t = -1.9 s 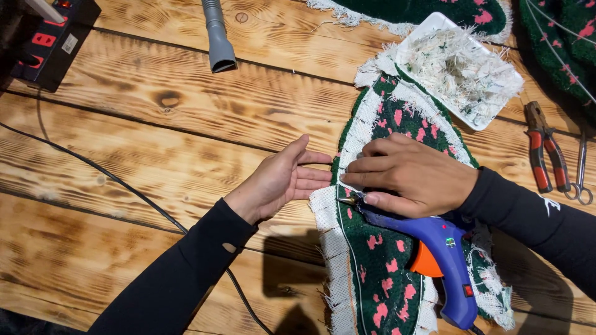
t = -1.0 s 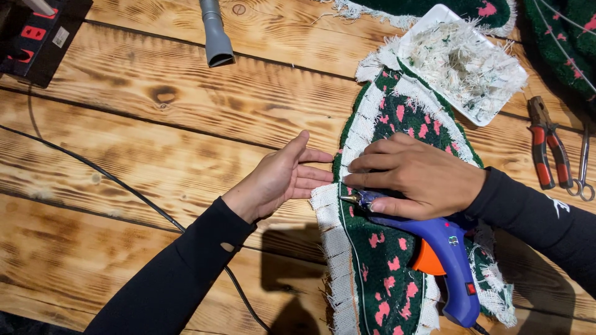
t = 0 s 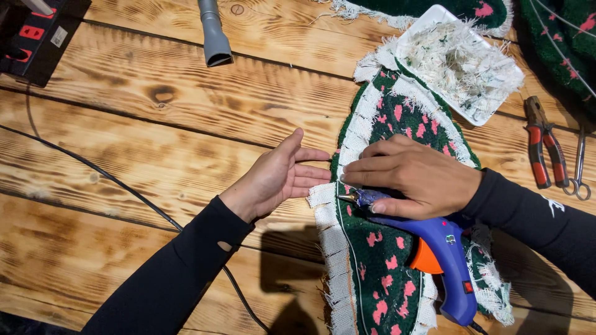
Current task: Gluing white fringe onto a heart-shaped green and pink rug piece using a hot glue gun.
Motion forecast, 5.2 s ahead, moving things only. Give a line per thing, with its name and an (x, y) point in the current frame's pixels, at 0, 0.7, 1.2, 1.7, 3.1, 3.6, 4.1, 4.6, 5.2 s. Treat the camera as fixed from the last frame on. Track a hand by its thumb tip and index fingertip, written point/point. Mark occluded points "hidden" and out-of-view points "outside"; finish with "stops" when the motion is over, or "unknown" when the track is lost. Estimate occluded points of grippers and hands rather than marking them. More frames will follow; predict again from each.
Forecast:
blue hot glue gun: (436, 234) (436, 234) (443, 221) (452, 213) (471, 206) (469, 197) (469, 194) (473, 212) (476, 217)
green and pink heart-shaped rug piece with white fringe: (401, 188) (409, 185) (410, 188) (410, 186) stops
left hand: (298, 129)/(330, 158) (324, 189)/(325, 164) stops
right hand: (372, 210)/(347, 177) (458, 204)/(462, 203) (461, 261)/(484, 235) (483, 233)/(460, 235) (474, 236)/(462, 226) (470, 229)/(456, 218) (472, 224)/(454, 216) (469, 251)/(463, 217) (474, 256)/(468, 237)

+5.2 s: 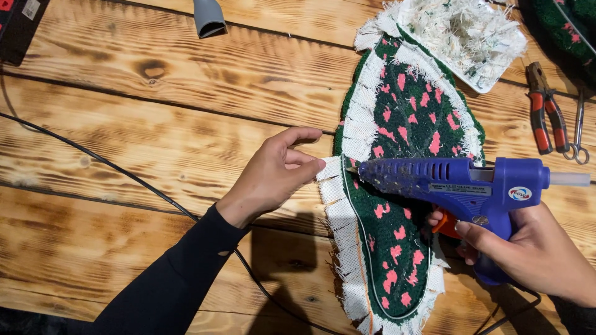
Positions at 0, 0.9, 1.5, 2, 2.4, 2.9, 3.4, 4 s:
blue hot glue gun: (469, 190) (458, 191) (447, 184) (453, 204) stops
left hand: (324, 165)/(321, 137) (321, 165)/(321, 136) (321, 164)/(319, 136) (329, 162)/(329, 131) (328, 158)/(336, 132) (336, 192)/(337, 147) (330, 167)/(328, 140) (326, 167)/(327, 141)
right hand: (464, 229)/(459, 211) (467, 225)/(447, 212) (461, 210)/(482, 218) (394, 186)/(401, 169) (339, 175)/(339, 157) (349, 164)/(338, 159) (351, 164)/(356, 161) (362, 171)/(358, 162)

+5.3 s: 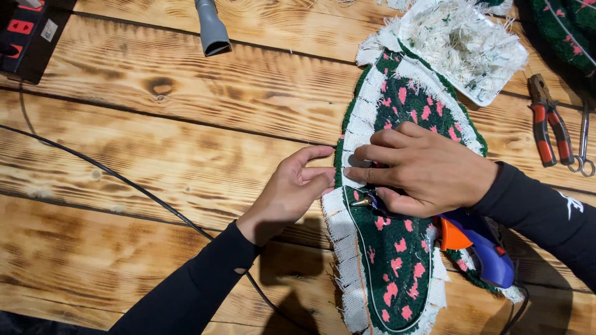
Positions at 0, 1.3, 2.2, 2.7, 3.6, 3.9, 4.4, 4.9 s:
white tray of fabric scraps: (463, 49) (463, 49) (463, 49) (463, 49) (463, 49) (463, 49) (463, 49) (464, 65)
green and pink heart-shaped rug piece with white fringe: (406, 172) (407, 171) (403, 171) (400, 169) (387, 151) (388, 152) (396, 154) (396, 154)
left hand: (328, 177)/(333, 153) (321, 170)/(331, 160) (335, 190)/(332, 153) (325, 181)/(328, 146) (308, 127)/(315, 113) (307, 127)/(317, 117) (314, 125)/(313, 112) (343, 88)/(339, 86)
right hand: (384, 195)/(348, 169) (384, 206)/(352, 179) (383, 204)/(349, 181) (378, 198)/(345, 175) (357, 156)/(331, 139) (358, 155)/(330, 139) (442, 86)/(444, 54) (527, 54)/(525, 30)

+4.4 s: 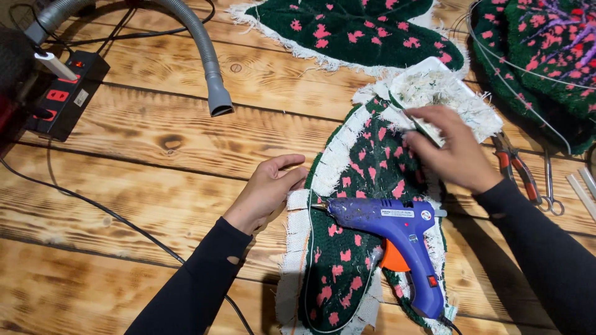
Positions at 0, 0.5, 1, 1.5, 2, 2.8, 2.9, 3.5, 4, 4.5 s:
white tray of fabric scraps: (445, 99) (439, 120) (459, 120) (371, 98) (279, 85) stops
left hand: (304, 170)/(305, 160) (328, 140)/(326, 139) (337, 143)/(333, 137) (301, 155)/(303, 155) (296, 169)/(301, 168) (306, 171)/(311, 159) (306, 171)/(312, 158) (309, 172)/(307, 156) (309, 173)/(311, 160) (311, 176)/(311, 160)
right hand: (409, 138)/(407, 113) (485, 111)/(480, 93) (503, 119)/(498, 90) (414, 95)/(410, 68) (317, 88)/(330, 73) (335, 186)/(315, 177) (337, 187)/(317, 176) (343, 191)/(322, 177) (339, 195)/(318, 181) (340, 192)/(320, 184)

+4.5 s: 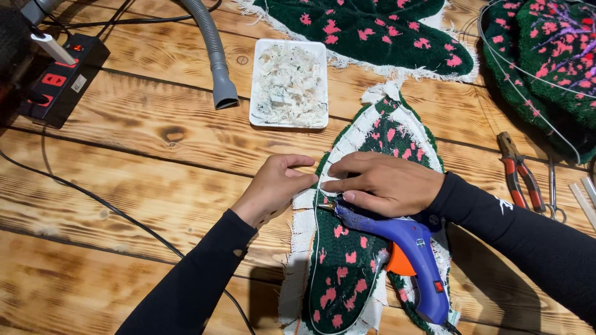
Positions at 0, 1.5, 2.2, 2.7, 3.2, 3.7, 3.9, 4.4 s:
green and pink heart-shaped rug piece with white fringe: (382, 195) (384, 197) (379, 204) stops
right hand: (347, 198)/(326, 189) (348, 200)/(327, 185) (384, 192)/(373, 191) (417, 190)/(402, 189) (420, 209)/(406, 209) (422, 248)/(422, 255) (417, 264)/(446, 261) (414, 275)/(445, 253)

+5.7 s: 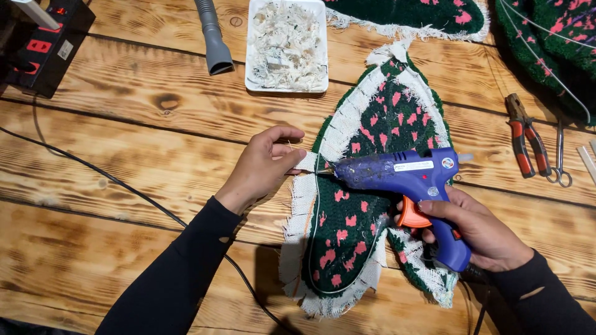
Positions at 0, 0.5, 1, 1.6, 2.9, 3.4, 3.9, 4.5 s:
blue hot glue gun: (417, 177) (420, 172) (420, 170) (418, 166) (420, 159) (420, 160) (418, 164) (418, 159)
right hand: (424, 203)/(408, 197) (422, 192)/(407, 188) (421, 193)/(410, 194) (419, 191)/(411, 192) (417, 180)/(409, 189) (417, 184)/(413, 187) (418, 188)/(409, 185) (417, 183)/(413, 187)

